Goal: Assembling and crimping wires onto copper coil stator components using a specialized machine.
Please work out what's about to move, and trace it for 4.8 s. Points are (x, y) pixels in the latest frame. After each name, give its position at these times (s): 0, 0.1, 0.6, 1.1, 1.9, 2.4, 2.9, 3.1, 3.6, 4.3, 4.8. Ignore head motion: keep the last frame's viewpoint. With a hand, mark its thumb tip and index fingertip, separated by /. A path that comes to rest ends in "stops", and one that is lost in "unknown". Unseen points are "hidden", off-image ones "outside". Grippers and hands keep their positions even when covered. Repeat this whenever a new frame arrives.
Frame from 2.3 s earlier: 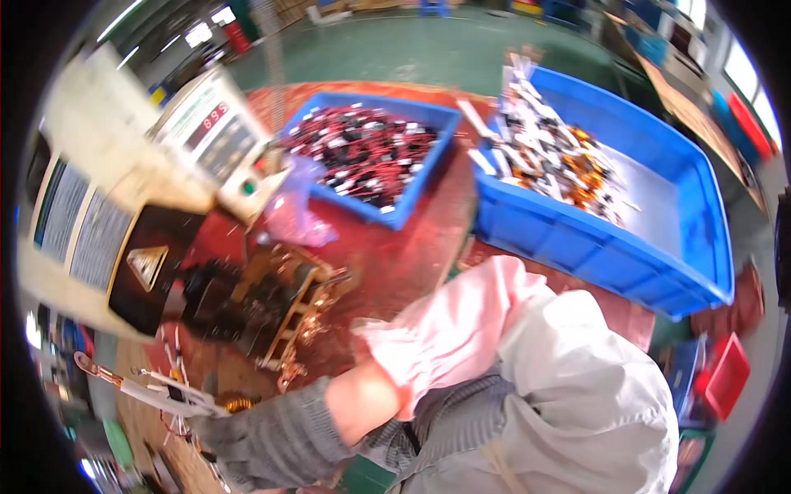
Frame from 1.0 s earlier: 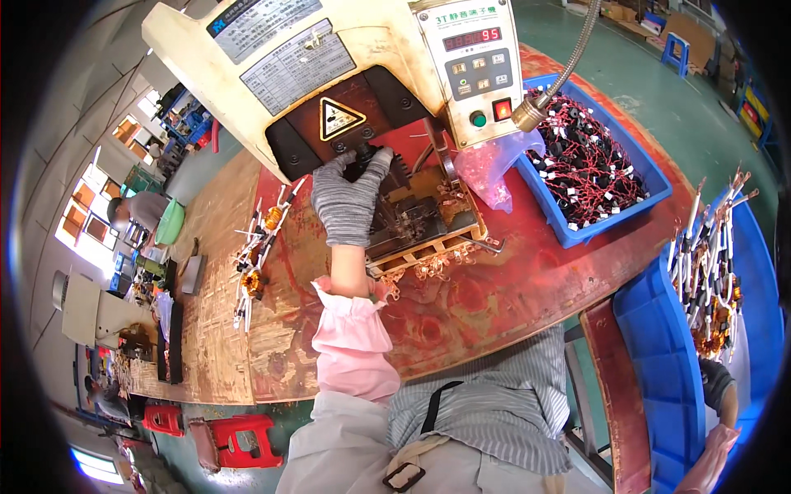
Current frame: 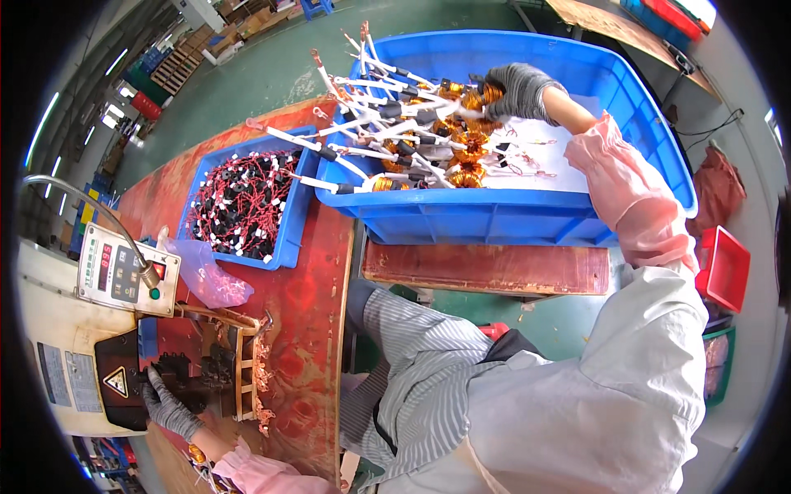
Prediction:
copper coil with white leads: (480, 96) (472, 130) hidden hidden hidden hidden hidden hidden hidden hidden hidden
copper coil with white leads: (194, 448) (194, 448) (194, 448) (194, 448) (194, 448) (212, 409) (189, 456) outside outside (284, 481) (276, 472)
copper coil with white leads: hidden hidden hidden (217, 475) (233, 480) stops
left hand: (149, 369)/(145, 370) (156, 373)/(156, 372) (229, 442)/(206, 447) (232, 474)/(212, 473) (238, 488)/(233, 485) (230, 446)/(223, 448) (203, 493)/(204, 489) outside outside outside/(262, 470) outside/(262, 471)
right hand: (492, 112)/(494, 92) (493, 144)/(494, 130) (496, 94)/(490, 76) unknown

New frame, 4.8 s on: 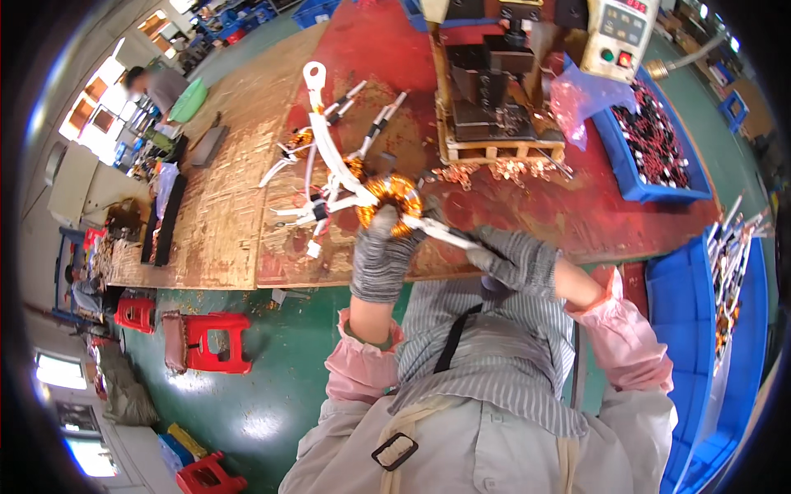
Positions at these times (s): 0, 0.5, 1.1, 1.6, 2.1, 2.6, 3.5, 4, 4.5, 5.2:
copper coil with white leads: (389, 205) (378, 202) (373, 128) (370, 139) (371, 145) (349, 143) (344, 138) (342, 137) (331, 140) (330, 140)
left hand: (376, 211)/(395, 189) (364, 227)/(402, 180) (364, 127)/(382, 107) (362, 134)/(376, 114) (371, 131)/(381, 116) (349, 131)/(360, 117) (330, 135)/(356, 119) (328, 135)/(350, 120) (330, 133)/(334, 124) (334, 135)/(335, 128)
right hand: (477, 257)/(474, 240) (501, 272)/(490, 253) (554, 172)/(557, 167) (564, 148)/(555, 163) (492, 191)/(503, 165) (536, 182)/(532, 194) (537, 153)/(531, 145) (531, 148)/(524, 138) (518, 133)/(512, 128) (507, 120)/(503, 114)

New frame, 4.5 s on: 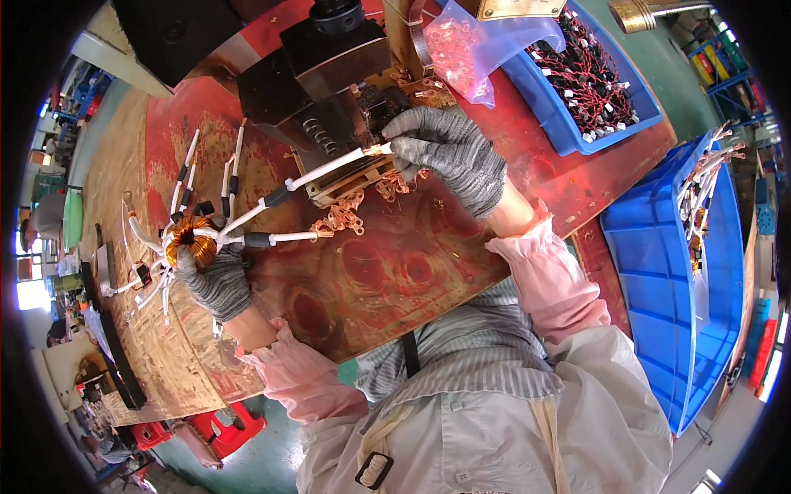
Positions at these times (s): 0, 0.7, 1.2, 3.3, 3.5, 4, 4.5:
copper coil with white leads: (192, 243) (196, 238) (198, 237) (203, 236) (205, 247) (219, 247) (224, 240)
left hand: (183, 252)/(183, 224) (189, 245)/(188, 223) (186, 248)/(188, 224) (195, 262)/(198, 203) (202, 276)/(208, 203) (214, 280)/(224, 209) (219, 284)/(223, 214)
right hand: (401, 144)/(390, 136) (380, 124)/(371, 114) (374, 119)/(368, 112) (387, 355)/(396, 346) (414, 324)/(414, 304) (396, 267)/(398, 272) (414, 186)/(412, 192)

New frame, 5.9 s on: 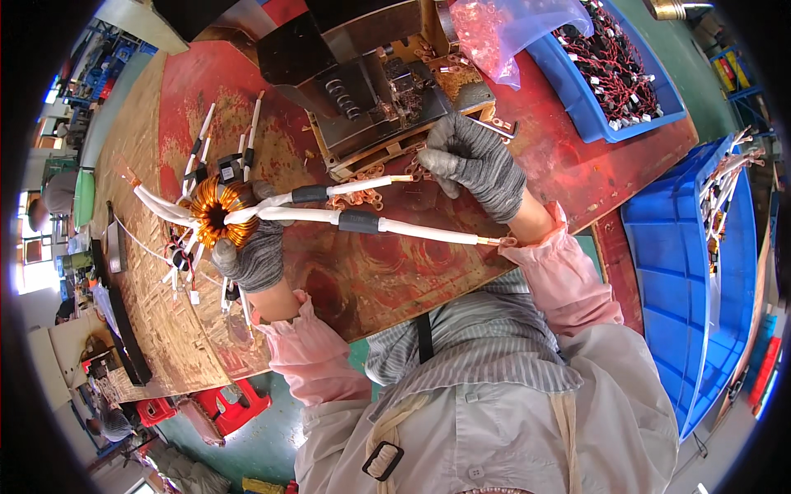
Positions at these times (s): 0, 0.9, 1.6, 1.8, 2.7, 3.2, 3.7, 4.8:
copper coil with white leads: (221, 214) (224, 211) (229, 199) (230, 196) (233, 188) (224, 194) (223, 196) (285, 230)
left hand: (218, 256)/(222, 190) (222, 247)/(226, 187) (234, 229)/(239, 169) (232, 224)/(240, 167) (226, 220)/(232, 171) (226, 221)/(233, 169) (225, 230)/(229, 173) (226, 289)/(270, 177)
right hand: (430, 157)/(431, 157) (428, 170)/(415, 165) (407, 92)/(397, 86) (404, 92)/(395, 83) (397, 88)/(391, 81) (413, 68)/(407, 65) (433, 67)/(425, 68) (469, 277)/(457, 248)

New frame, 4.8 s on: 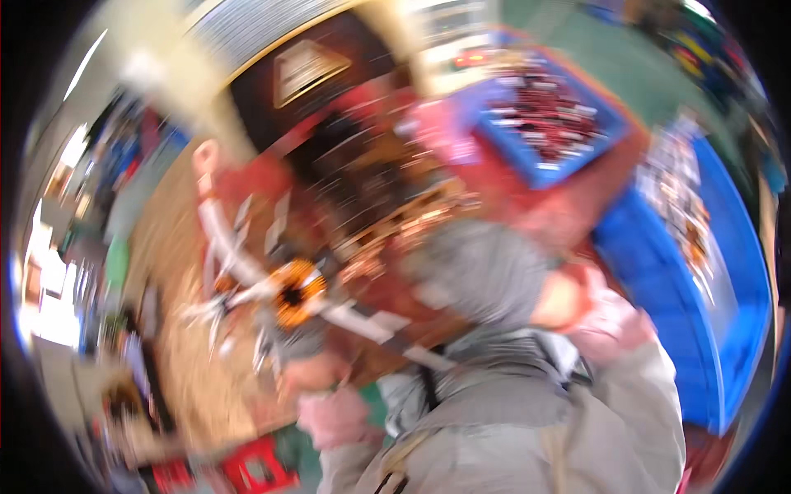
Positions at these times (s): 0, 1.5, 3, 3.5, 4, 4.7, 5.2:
copper coil with white leads: (294, 294) (690, 234) hidden hidden hidden hidden hidden
copper coil with white leads: hidden (267, 321) (272, 401) (279, 370) (269, 301) (261, 294) (261, 292)
left hand: (255, 330)/(282, 261) (284, 325)/(261, 321) (278, 472)/(274, 392) (289, 402)/(288, 344) (274, 332)/(272, 291) (253, 310)/(258, 275) (254, 312)/(257, 273)
right hand: (416, 310)/(404, 291) (698, 206)/(699, 190) (320, 423)/(318, 403) (407, 358)/(403, 344) (414, 324)/(428, 312) (401, 252)/(404, 247) (386, 263)/(381, 256)

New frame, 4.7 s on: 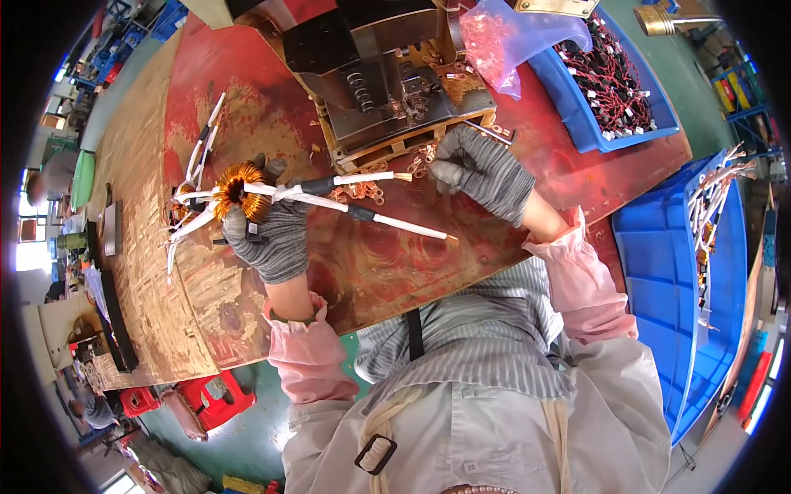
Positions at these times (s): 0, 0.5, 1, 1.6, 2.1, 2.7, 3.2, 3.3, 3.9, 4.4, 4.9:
copper coil with white leads: (242, 194) (244, 194) (248, 187) (246, 164) (249, 163) (237, 175) (241, 176) (231, 189) (195, 225) (180, 232) (180, 230)
left hand: (230, 215)/(243, 169) (230, 219)/(242, 166) (238, 207)/(253, 159) (234, 186)/(244, 149) (227, 185)/(239, 154) (230, 184)/(241, 153) (219, 209)/(238, 148) (215, 230)/(235, 151) (196, 261)/(196, 188) (185, 258)/(178, 194) (182, 258)/(177, 192)
right hand: (436, 173)/(441, 167) (417, 182)/(411, 172) (427, 161)/(414, 150) (412, 98)/(407, 92) (399, 94)/(394, 84) (434, 80)/(435, 74) (430, 221)/(440, 210) (439, 226)/(451, 221) (461, 148)/(456, 164) (441, 186)/(433, 177) (430, 177)/(429, 166)

